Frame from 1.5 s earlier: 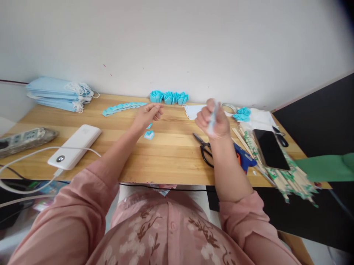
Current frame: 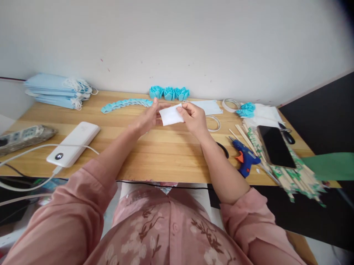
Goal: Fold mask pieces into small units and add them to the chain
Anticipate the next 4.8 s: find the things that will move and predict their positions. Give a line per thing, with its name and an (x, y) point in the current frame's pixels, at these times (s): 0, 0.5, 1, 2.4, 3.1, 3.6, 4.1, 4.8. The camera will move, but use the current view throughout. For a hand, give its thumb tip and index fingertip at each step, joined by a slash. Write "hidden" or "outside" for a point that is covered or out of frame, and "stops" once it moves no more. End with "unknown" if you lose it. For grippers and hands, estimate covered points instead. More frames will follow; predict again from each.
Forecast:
white and blue mask piece: (171, 115) (164, 111) (166, 111) (169, 108) (171, 110) (167, 111) stops
left hand: (163, 98)/(172, 108) (167, 109)/(168, 109) (169, 109)/(171, 113) (169, 109)/(168, 112) (166, 108)/(170, 112) (168, 109)/(168, 112) (166, 108)/(167, 109) (169, 108)/(170, 112)
right hand: (176, 107)/(178, 114) (178, 110)/(176, 101) (175, 113)/(173, 113) (174, 112)/(175, 112) (177, 110)/(178, 113) (173, 114)/(173, 116) (172, 119)/(170, 109) (174, 113)/(175, 116)

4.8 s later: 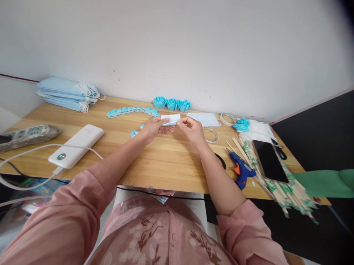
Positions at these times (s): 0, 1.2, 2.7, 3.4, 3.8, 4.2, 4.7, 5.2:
white and blue mask piece: (171, 119) (172, 121) (175, 125) (172, 124) (174, 136) (176, 132) (176, 135) (168, 117)
left hand: (173, 117)/(173, 121) (174, 125)/(173, 119) (171, 125)/(173, 116) (172, 120)/(167, 125) (174, 129)/(170, 133) (177, 130)/(170, 136) (178, 132)/(173, 137) (168, 115)/(167, 118)
right hand: (177, 123)/(177, 125) (174, 125)/(179, 111) (172, 128)/(172, 118) (171, 130)/(171, 118) (173, 126)/(172, 119) (177, 123)/(175, 115) (174, 126)/(173, 117) (174, 130)/(168, 121)

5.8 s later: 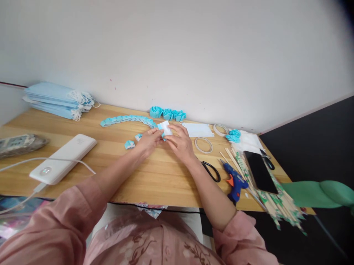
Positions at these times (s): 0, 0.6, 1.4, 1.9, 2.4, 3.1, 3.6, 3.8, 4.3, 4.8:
white and blue mask piece: (165, 130) (166, 129) (167, 130) (169, 132) (187, 125) (183, 126) (181, 126) (179, 127) (173, 131) (172, 134)
left hand: (167, 129)/(164, 132) (169, 132)/(169, 130) (170, 135)/(169, 132) (169, 136)/(169, 130) (174, 144)/(178, 144) (173, 141)/(175, 145) (170, 136)/(171, 140) (166, 132)/(169, 135) (168, 130)/(167, 135) (170, 135)/(166, 139)
right hand: (169, 138)/(164, 139) (172, 135)/(171, 135) (179, 130)/(176, 127) (171, 137)/(171, 125) (185, 128)/(188, 125) (180, 130)/(184, 125) (177, 131)/(183, 122) (175, 132)/(180, 121) (171, 135)/(175, 122) (178, 130)/(176, 123)

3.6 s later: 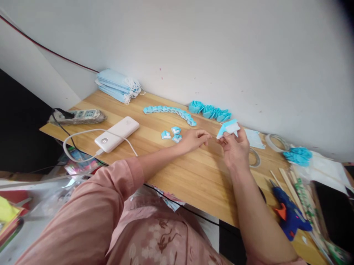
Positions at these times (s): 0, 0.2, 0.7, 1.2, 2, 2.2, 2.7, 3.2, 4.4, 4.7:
white and blue mask piece: (228, 129) (225, 129) (216, 132) (215, 135) (213, 140) (211, 139) (210, 139) (211, 141) stops
right hand: (223, 133)/(231, 124) (219, 134)/(227, 122) (213, 136)/(220, 122) (224, 132)/(221, 123) (219, 134)/(215, 132) (217, 135)/(214, 130) (216, 136)/(216, 126) (218, 134)/(214, 133) (212, 138)/(212, 138) (213, 137)/(213, 137)

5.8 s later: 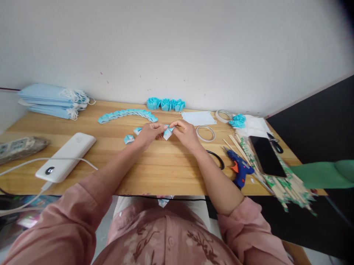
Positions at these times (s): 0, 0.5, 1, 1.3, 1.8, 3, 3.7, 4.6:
white and blue mask piece: (168, 132) (167, 133) (167, 130) (172, 128) (167, 119) (168, 120) (170, 126) (168, 131)
right hand: (174, 129)/(169, 128) (173, 130)/(169, 131) (169, 125)/(169, 127) (173, 122)/(176, 128) (173, 122)/(175, 119) (171, 127)/(173, 127) (170, 128)/(171, 112) (172, 127)/(172, 125)

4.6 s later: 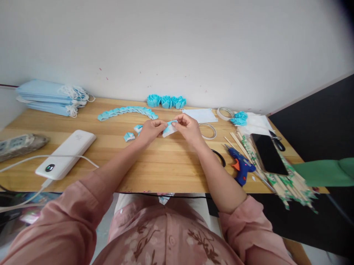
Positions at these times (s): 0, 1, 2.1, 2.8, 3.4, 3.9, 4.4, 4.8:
white and blue mask piece: (169, 128) (167, 128) (168, 128) (170, 125) (168, 117) stops
left hand: (170, 124)/(166, 130) (167, 122)/(166, 126) (168, 121)/(165, 126) (170, 121)/(166, 126) (165, 117)/(164, 121) (165, 117)/(164, 121) (166, 119)/(166, 123) (167, 120)/(166, 124)
right hand: (173, 124)/(173, 122) (173, 127)/(169, 125) (177, 119)/(172, 116) (178, 117)/(177, 114) (170, 123)/(170, 125) (166, 125)/(171, 123) (172, 122)/(172, 124) (173, 122)/(175, 124)

